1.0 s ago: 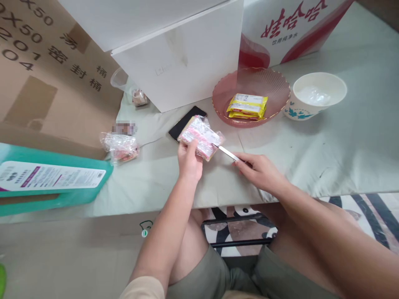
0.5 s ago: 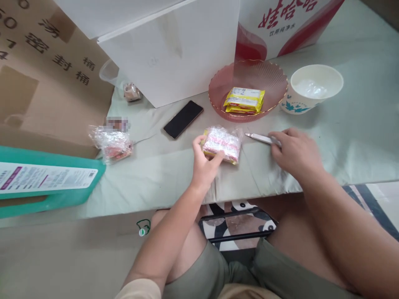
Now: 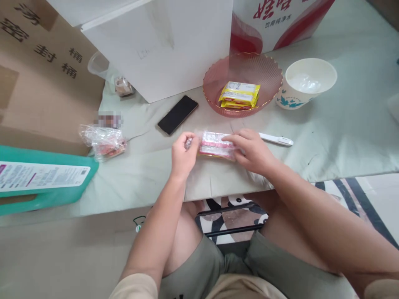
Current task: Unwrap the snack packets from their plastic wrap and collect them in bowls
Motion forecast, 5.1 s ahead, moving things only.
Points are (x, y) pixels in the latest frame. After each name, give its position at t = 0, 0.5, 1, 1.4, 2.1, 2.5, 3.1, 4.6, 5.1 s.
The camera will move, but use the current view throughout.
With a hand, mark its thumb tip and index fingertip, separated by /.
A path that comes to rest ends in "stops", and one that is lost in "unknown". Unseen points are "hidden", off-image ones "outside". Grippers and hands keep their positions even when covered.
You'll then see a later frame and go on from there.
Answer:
pink and yellow snack packets: (217, 145) (219, 145) (219, 145) (219, 145) (213, 145) (222, 140) (282, 89) (235, 98) (235, 98)
clear plastic wrap sheet: (216, 145) (221, 147) (215, 148) (218, 165) (210, 164) (197, 160) (200, 162) (226, 157) (207, 158)
left hand: (198, 139)/(196, 138) (187, 143)/(180, 132) (176, 153)/(171, 147) (182, 148)/(175, 145) (199, 149)/(185, 157) (183, 147)/(176, 149) (170, 141)/(163, 142) (182, 134)/(177, 136) (173, 131)/(168, 131)
right hand: (237, 150)/(223, 143) (257, 140)/(253, 128) (248, 165)/(244, 169) (248, 151)/(241, 136) (218, 155)/(210, 134) (225, 150)/(218, 130) (278, 99)/(265, 82) (266, 156)/(298, 105) (229, 140)/(232, 141)

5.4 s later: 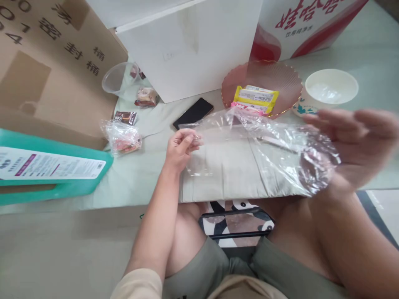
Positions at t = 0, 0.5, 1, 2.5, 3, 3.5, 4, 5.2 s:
clear plastic wrap sheet: (256, 149) (248, 158) (242, 153) (249, 172) (247, 169) (247, 168) (241, 159) (236, 151)
left hand: (197, 135)/(191, 134) (196, 138)/(183, 138) (193, 135)/(181, 135) (198, 151)/(197, 155) (197, 142)/(197, 141) (199, 154)/(199, 143) (193, 134)/(188, 136) (219, 148)/(223, 144)
right hand: (289, 146)/(313, 115) (275, 130)/(280, 129) (265, 141)/(273, 132) (278, 157)/(279, 165) (272, 153)/(278, 141) (277, 149)/(282, 148) (287, 144)/(294, 145) (239, 149)/(248, 148)

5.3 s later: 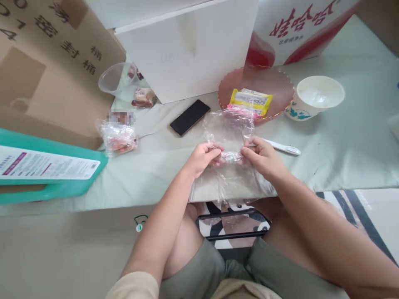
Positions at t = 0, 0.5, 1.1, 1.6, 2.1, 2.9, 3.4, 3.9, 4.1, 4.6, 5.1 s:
clear plastic wrap sheet: (230, 154) (231, 154) (229, 148) (229, 148) (235, 159) (273, 115) (322, 95) (323, 103) (328, 100) stops
left hand: (225, 153)/(222, 150) (213, 143)/(212, 147) (220, 149)/(218, 139) (218, 146)/(216, 144) (224, 157)/(219, 149) (268, 116)/(271, 113) (322, 95)/(319, 99) (311, 105)/(313, 106) (368, 66)/(359, 70) (204, 142)/(181, 152) (157, 138)/(149, 148)
right hand: (237, 151)/(245, 149) (250, 147)/(250, 151) (242, 142)/(246, 128) (242, 146)/(237, 140) (256, 147)/(254, 140) (288, 124)/(282, 123) (280, 129)/(278, 126) (279, 129)/(279, 128) (275, 129)/(274, 129) (240, 153)/(253, 162) (143, 116)/(139, 112)

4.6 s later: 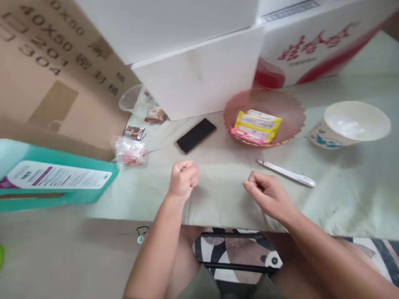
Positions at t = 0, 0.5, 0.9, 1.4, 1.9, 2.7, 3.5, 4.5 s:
white utility knife: (286, 173) (286, 173) (286, 173) (286, 173) (280, 169) (270, 170) (284, 169) (300, 163)
brown snack packets: (155, 115) (155, 115) (151, 125) (214, 151) (227, 168) (233, 171) (235, 170) (238, 173)
clear plastic wrap sheet: (155, 115) (155, 115) (151, 124) (214, 150) (227, 167) (233, 170) (235, 169) (239, 172)
left hand: (204, 168)/(181, 175) (161, 157)/(154, 165) (156, 154)/(150, 162) (184, 166)/(185, 165) (230, 168)/(219, 149) (229, 178)/(227, 155) (230, 174)/(221, 152) (245, 187)/(241, 164)
right hand: (242, 181)/(256, 192) (152, 133)/(149, 129) (154, 131)/(150, 121) (210, 153)/(210, 150) (277, 168)/(276, 158) (269, 172)/(263, 159) (274, 160)/(268, 164) (288, 164)/(291, 164)

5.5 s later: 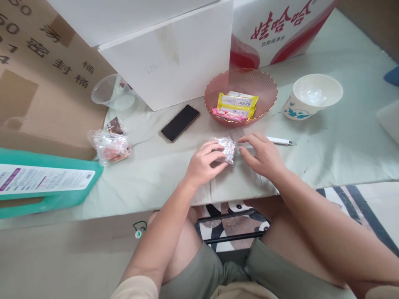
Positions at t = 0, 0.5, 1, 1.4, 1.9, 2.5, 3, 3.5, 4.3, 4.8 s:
clear plastic wrap sheet: (223, 149) (224, 149) (221, 147) (213, 146) (210, 151) (208, 150) (221, 150) (217, 153) (220, 160) (219, 171)
left hand: (226, 161)/(225, 159) (226, 159)/(223, 155) (223, 153)/(221, 155) (190, 142)/(187, 144) (203, 143)/(198, 145) (201, 141)/(194, 146) (190, 150)/(184, 141) (197, 150)/(199, 152) (196, 168)/(196, 177) (201, 158)/(205, 153)
right hand: (241, 148)/(236, 144) (236, 152)/(233, 147) (234, 155)/(229, 146) (228, 155)/(224, 142) (226, 153)/(220, 148) (225, 156)/(222, 157) (266, 147)/(264, 136) (237, 148)/(232, 146) (246, 174)/(239, 177) (245, 160)/(243, 149)

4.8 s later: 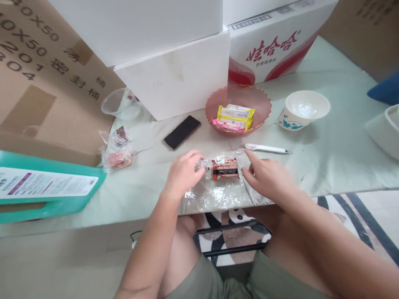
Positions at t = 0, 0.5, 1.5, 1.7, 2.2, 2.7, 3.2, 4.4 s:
brown snack packets: (224, 169) (221, 168) (234, 161) (269, 142) (244, 98) (248, 97) stops
clear plastic wrap sheet: (219, 179) (214, 175) (204, 172) (212, 178) (223, 183) (221, 179) (217, 167) (217, 156)
left hand: (202, 166)/(206, 161) (196, 154)/(191, 157) (177, 150)/(177, 155) (182, 150)/(181, 155) (195, 150)/(191, 155) (189, 147)/(184, 153) (183, 140)/(180, 147) (188, 151)/(184, 145)
right hand: (244, 168)/(242, 157) (225, 174)/(213, 159) (230, 168)/(229, 149) (251, 149)/(262, 125) (241, 101)/(245, 83) (241, 163)/(240, 148) (249, 145)/(251, 142) (248, 157)/(248, 161)

